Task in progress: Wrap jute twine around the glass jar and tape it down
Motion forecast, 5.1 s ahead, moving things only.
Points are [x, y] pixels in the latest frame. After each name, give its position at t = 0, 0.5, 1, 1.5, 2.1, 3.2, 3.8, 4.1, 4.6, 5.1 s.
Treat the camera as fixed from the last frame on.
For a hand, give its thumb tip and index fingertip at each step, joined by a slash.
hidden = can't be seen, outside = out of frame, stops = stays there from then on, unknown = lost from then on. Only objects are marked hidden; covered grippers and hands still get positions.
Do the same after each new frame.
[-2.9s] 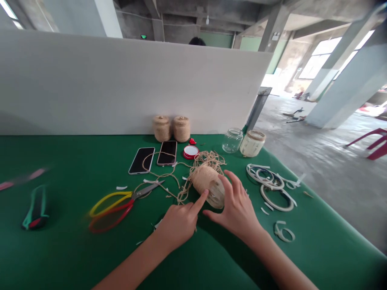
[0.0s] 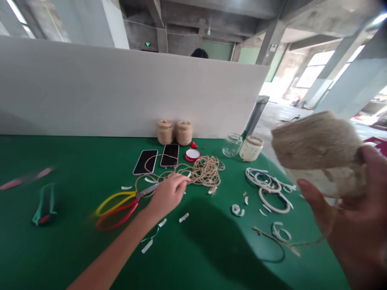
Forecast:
twine-wrapped glass jar: [320, 157] [228, 164] [208, 174] [203, 182] [203, 184] [200, 186] [203, 179] [201, 181] [191, 201] [194, 197]
strand of jute twine: [314, 241] [230, 228] [196, 184] [197, 191] [196, 191] [196, 194] [145, 220] stops
left hand: [187, 182]/[193, 182] [231, 218]/[235, 238] [178, 201]/[191, 185] [172, 209]/[192, 196] [175, 209]/[190, 197] [179, 212]/[193, 199] [181, 211]/[196, 195] [179, 210]/[196, 195] [183, 223]/[195, 204] [183, 214]/[197, 197]
right hand: [294, 180]/[356, 150] [229, 185]/[239, 157] [212, 188]/[216, 164] [207, 193]/[215, 168] [207, 195]/[214, 176] [205, 203]/[209, 178] [204, 201]/[219, 174] [204, 201]/[212, 176] [203, 207]/[202, 186] [204, 204]/[210, 178]

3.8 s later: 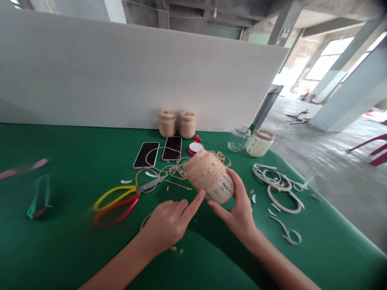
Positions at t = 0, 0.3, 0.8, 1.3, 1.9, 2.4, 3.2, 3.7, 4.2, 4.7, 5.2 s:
twine-wrapped glass jar: [209, 176] [207, 177] [195, 200] [199, 195] [198, 190] [198, 190] [200, 187] [199, 189] [202, 187] [204, 187] [205, 186]
strand of jute twine: [145, 220] [144, 219] [145, 219] [145, 220] [145, 221] [162, 263] [158, 265] [158, 263] [154, 267] hidden hidden
left hand: [184, 210]/[202, 194] [183, 208]/[202, 193] [187, 223]/[201, 204] [187, 213]/[202, 195] [183, 209]/[201, 192] [185, 212]/[201, 194] [186, 214]/[201, 195] [186, 214]/[202, 195] [186, 214]/[201, 195] [184, 213]/[200, 195] [183, 213]/[200, 194]
right hand: [210, 200]/[228, 170] [211, 200]/[220, 173] [210, 206]/[208, 183] [210, 203]/[216, 174] [208, 213]/[206, 183] [207, 207]/[209, 179] [207, 206]/[212, 180] [205, 211]/[210, 181] [209, 203]/[213, 181] [205, 210]/[217, 178] [209, 205]/[218, 177]

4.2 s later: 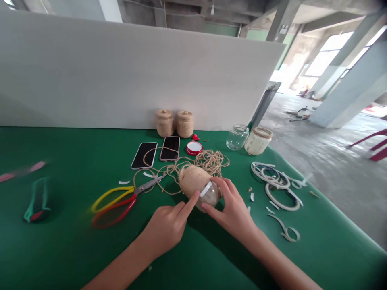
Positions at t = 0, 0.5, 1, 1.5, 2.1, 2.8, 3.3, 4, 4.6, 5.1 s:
right hand: [206, 203]/[210, 180] [203, 210]/[213, 177] [207, 205]/[215, 176] [206, 201]/[218, 173] [208, 205]/[213, 179] [207, 207]/[217, 173] [207, 209]/[214, 181] [215, 203]/[214, 186] [206, 208]/[210, 180] [204, 204]/[213, 178]

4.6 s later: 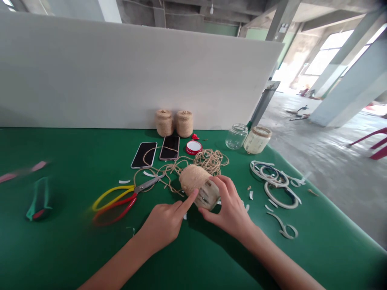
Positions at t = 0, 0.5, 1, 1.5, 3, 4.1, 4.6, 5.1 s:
red and yellow scissors: [128, 196] [128, 196] [128, 196] [128, 196] [128, 196] [123, 203] [126, 202] [130, 200]
left hand: [180, 211]/[196, 193] [182, 209]/[197, 192] [181, 209]/[197, 192] [183, 208]/[198, 193] [183, 211]/[197, 194] [118, 206]/[118, 207] unknown
right hand: [205, 206]/[209, 179] [203, 202]/[212, 176] [201, 211]/[203, 183] [200, 210]/[206, 182] [199, 209]/[207, 176] [204, 206]/[192, 193] [203, 208]/[191, 194] [200, 209]/[190, 196]

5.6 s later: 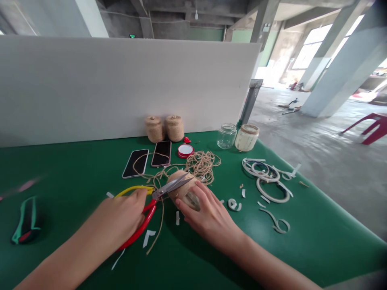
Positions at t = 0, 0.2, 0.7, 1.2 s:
left hand: [135, 207]/[143, 194] [138, 206]/[144, 196] [137, 207]/[140, 203] [128, 204]/[138, 205]

